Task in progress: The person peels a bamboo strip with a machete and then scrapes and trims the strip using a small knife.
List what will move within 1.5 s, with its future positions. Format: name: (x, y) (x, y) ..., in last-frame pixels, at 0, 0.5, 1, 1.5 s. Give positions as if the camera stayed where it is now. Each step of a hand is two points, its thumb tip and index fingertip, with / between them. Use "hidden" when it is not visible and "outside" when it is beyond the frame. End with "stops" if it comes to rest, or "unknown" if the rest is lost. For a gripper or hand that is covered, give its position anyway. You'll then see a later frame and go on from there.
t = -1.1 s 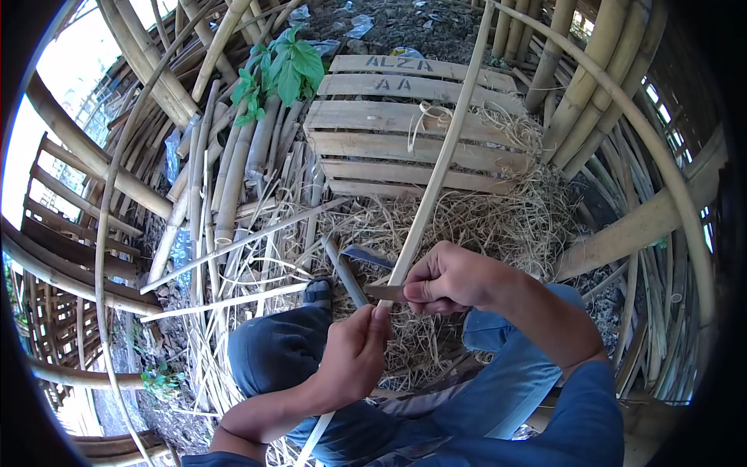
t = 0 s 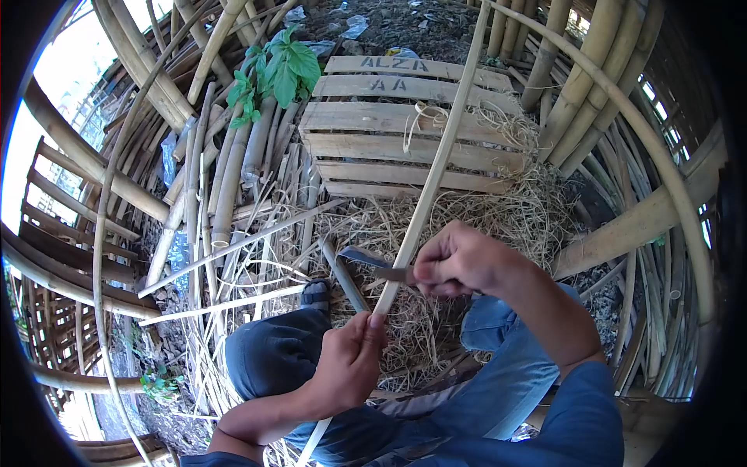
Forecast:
small knife: (400, 276) (449, 207) (408, 269) (397, 295)
right hand: (413, 276)/(416, 285) (459, 221)/(464, 230) (420, 266)/(431, 281) (403, 294)/(417, 312)

